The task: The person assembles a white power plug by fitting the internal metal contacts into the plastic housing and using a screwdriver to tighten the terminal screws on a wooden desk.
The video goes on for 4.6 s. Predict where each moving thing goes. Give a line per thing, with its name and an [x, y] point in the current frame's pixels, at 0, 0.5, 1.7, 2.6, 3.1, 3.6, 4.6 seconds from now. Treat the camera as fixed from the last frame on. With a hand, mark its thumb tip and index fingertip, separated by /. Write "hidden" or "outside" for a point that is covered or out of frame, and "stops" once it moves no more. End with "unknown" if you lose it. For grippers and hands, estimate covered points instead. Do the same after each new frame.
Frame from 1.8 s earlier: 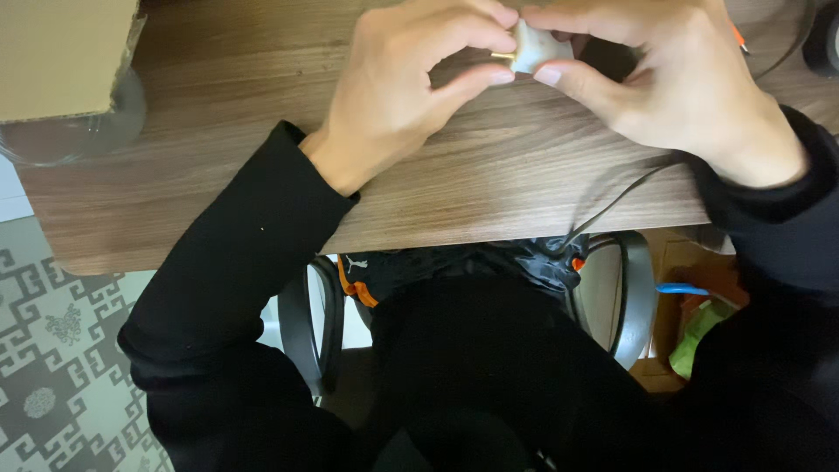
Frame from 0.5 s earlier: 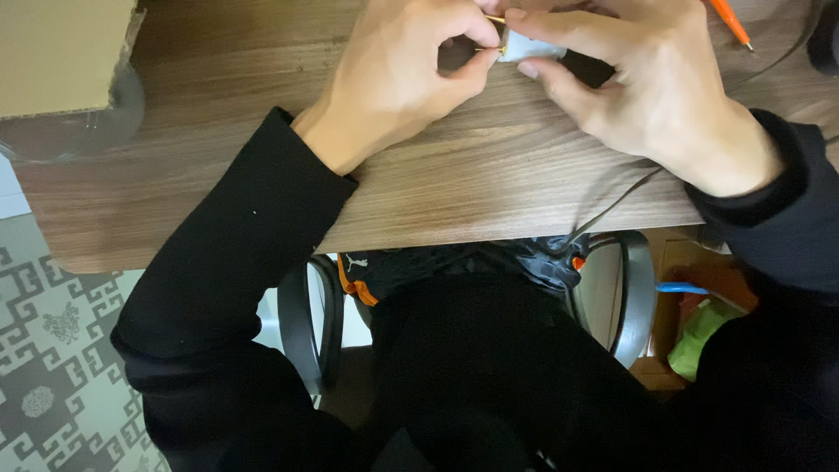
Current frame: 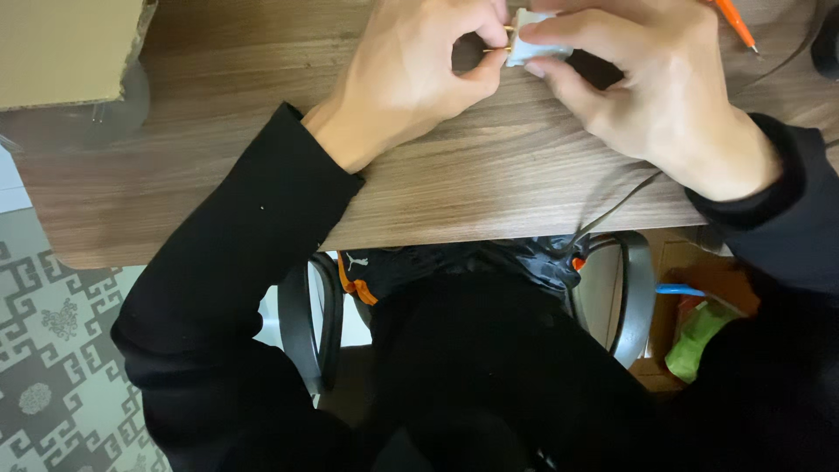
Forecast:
white plug housing base: [531, 55] [524, 58] [539, 42] [535, 45] [549, 45] stops
white plug housing cover: [537, 37] [533, 34] outside outside stops
brass plug pin: [507, 28] [504, 24] [517, 20] [524, 12] [502, 36] hidden hidden
brass plug pin: [497, 50] [496, 57] [505, 46] [491, 44] [481, 62] [481, 67] [481, 79]
left hand: [501, 44]/[490, 56] [499, 47]/[491, 61] [498, 17]/[514, 23] [505, 48]/[517, 1] [553, 106]/outside [554, 88]/[551, 91] [541, 93]/[557, 9]
right hand: [526, 52]/[532, 31] [536, 47]/[530, 38] [585, 11]/[612, 4] [567, 64]/[589, 49] [583, 51]/[611, 35] [574, 90]/[568, 87] [566, 89]/[569, 90]

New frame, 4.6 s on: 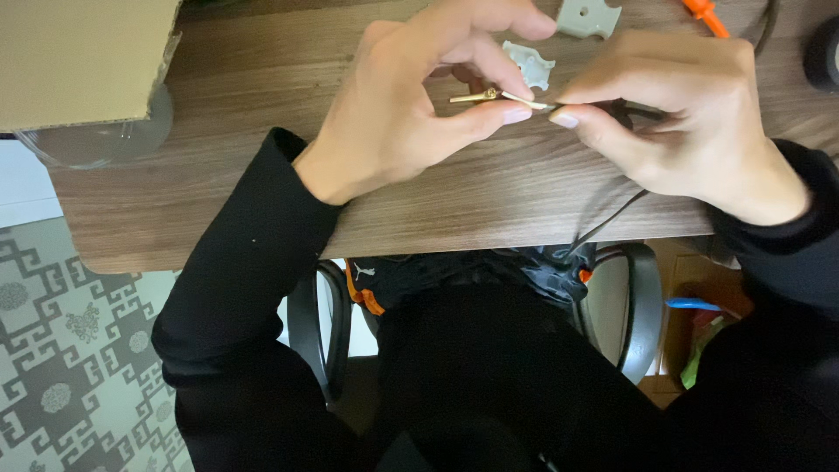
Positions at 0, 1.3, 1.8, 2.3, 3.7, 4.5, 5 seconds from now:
brass plug pin: hidden [508, 90] [506, 85] [510, 91] [503, 49] hidden hidden
brass plug pin: [473, 97] [514, 152] [536, 144] [583, 83] [526, 23] [521, 24] [510, 33]
left hand: [529, 109]/[538, 33] [527, 106]/[536, 43] [526, 94]/[521, 80] [528, 101]/[522, 86] [488, 44]/[487, 50] [484, 35]/[504, 50] [500, 51]/[496, 61]
right hand: [555, 105]/[559, 106] [552, 96]/[551, 101] [559, 114]/[551, 84] [560, 83]/[563, 81] [547, 55]/[546, 46] [543, 49]/[540, 41] [530, 38]/[535, 36]

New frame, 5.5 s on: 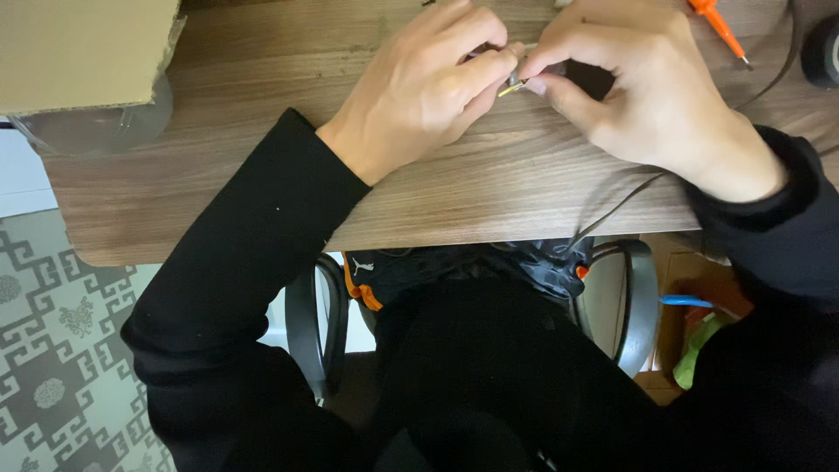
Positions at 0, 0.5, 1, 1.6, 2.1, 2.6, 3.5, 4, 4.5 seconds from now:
white plug housing base: [519, 66] [517, 70] [517, 71] [509, 76] [512, 82] [513, 80] [521, 72] stops
dark power cable: [624, 199] [623, 200] [623, 200] [618, 203] [618, 207] [614, 214] [612, 219] [617, 215] [618, 213]
left hand: [508, 52]/[488, 77] [511, 50]/[492, 73] [512, 51]/[496, 64] [514, 51]/[481, 79] [512, 51]/[489, 73] [509, 54]/[497, 68] [492, 52]/[511, 45] [500, 73]/[494, 86] [505, 84]/[490, 87]
right hand: [521, 72]/[524, 73] [523, 71]/[525, 68] [522, 96]/[522, 87] [519, 86]/[524, 77] [515, 87]/[522, 74] [525, 77]/[519, 76] [523, 70]/[515, 72] [523, 73]/[520, 70] [511, 79]/[523, 72]

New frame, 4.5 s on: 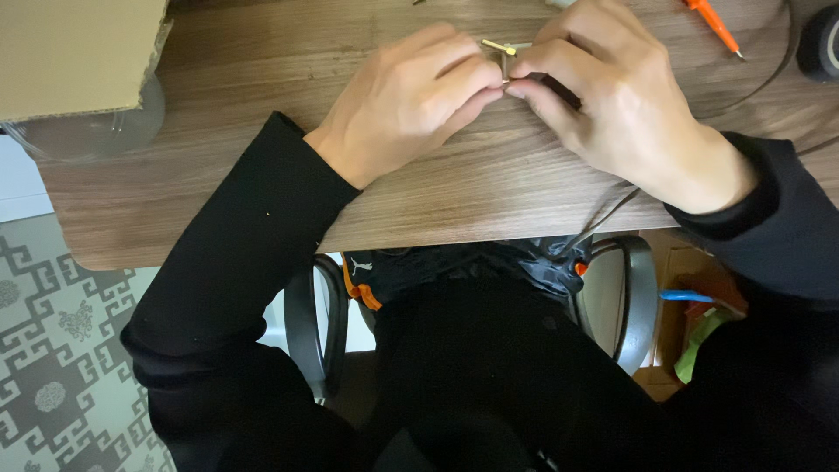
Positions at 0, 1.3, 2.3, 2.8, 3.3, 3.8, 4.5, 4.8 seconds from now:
dark power cable: [613, 210] [617, 205] [620, 202] [619, 202] [624, 202] [616, 207] [623, 202] [627, 200]
left hand: [499, 82]/[484, 85] [486, 64]/[490, 75] [487, 44]/[474, 78] [491, 50]/[468, 86] [485, 54]/[468, 89] [488, 54]/[467, 91] [503, 59]/[479, 86] [488, 60]/[480, 88]
right hand: [506, 77]/[517, 70] [527, 74]/[522, 78] [522, 43]/[512, 51] [523, 42]/[529, 56] [526, 59]/[523, 56] [524, 44]/[529, 49] [527, 55]/[526, 56] [531, 54]/[527, 62]

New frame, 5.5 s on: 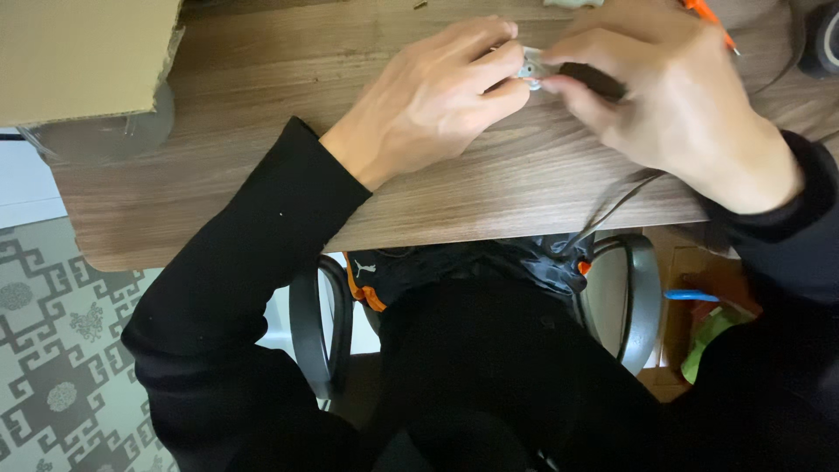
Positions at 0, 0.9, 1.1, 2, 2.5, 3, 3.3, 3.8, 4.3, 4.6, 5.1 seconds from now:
white plug housing base: [530, 69] [533, 69] [534, 70] [538, 69] [534, 76] [524, 80] [526, 77] [534, 79] [548, 89] [555, 99] [540, 51]
white plug housing cover: [573, 3] hidden hidden hidden [538, 57] [535, 61] [531, 64] [534, 66] [544, 80] [551, 90] [549, 46]
dark power cable: [625, 198] [631, 194] [617, 205] [624, 198] [608, 213] stops
brass plug pin: hidden hidden hidden hidden hidden hidden [501, 50] [503, 54] [516, 73] [518, 59] [523, 35]
brass plug pin: hidden hidden hidden hidden hidden hidden [499, 76] [507, 78] [525, 83] [532, 93] [527, 69]
left hand: [497, 61]/[485, 99] [499, 68]/[481, 98] [495, 70]/[488, 96] [511, 75]/[489, 85] [498, 69]/[478, 93] [510, 72]/[488, 83] [509, 81]/[508, 53] [517, 80]/[526, 51] [543, 94]/[541, 72] [552, 101]/[551, 76] [555, 86]/[548, 10]

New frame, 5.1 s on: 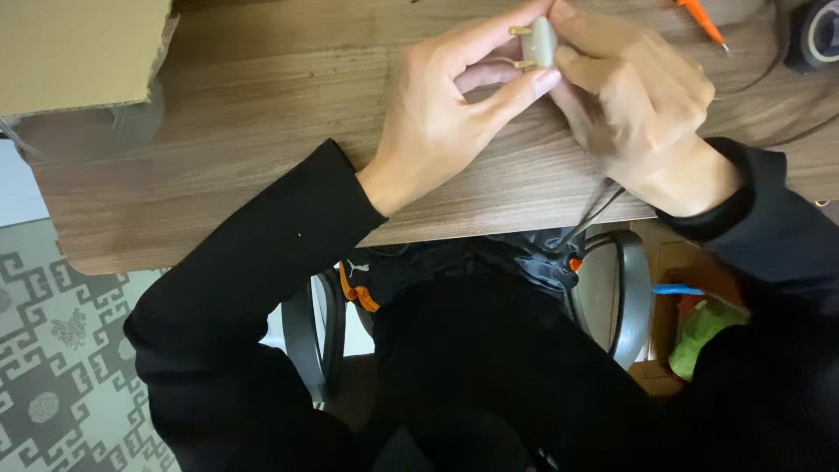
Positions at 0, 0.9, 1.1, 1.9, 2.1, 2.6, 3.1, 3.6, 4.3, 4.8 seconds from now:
white plug housing base: [537, 46] [555, 88] [560, 86] [560, 115] [568, 106] [561, 79] [548, 70] outside outside outside
white plug housing cover: [547, 41] [555, 79] [560, 76] [556, 106] [564, 97] [560, 67] [546, 49] outside outside outside
dark power cable: [604, 206] [612, 202] [614, 200] [614, 201] [616, 200] [617, 197] [627, 191] [649, 53] outside outside
brass plug pin: [520, 30] hidden hidden hidden hidden [524, 77] [507, 46] hidden hidden outside
brass plug pin: [524, 64] [530, 84] [527, 82] [526, 130] [531, 122] [522, 81] hidden hidden hidden hidden
left hand: [553, 81]/[545, 6] [539, 81]/[557, 63] [543, 99]/[554, 54] [558, 113]/[543, 111] [564, 113]/[559, 94] [556, 99]/[546, 68] [541, 68]/[551, 37] outside outside outside
right hand: [539, 66]/[565, 57] [560, 95]/[565, 75] [571, 97]/[563, 72] [572, 115]/[562, 81] [563, 110]/[568, 74] [569, 89]/[565, 62] [568, 61]/[561, 42] outside outside outside

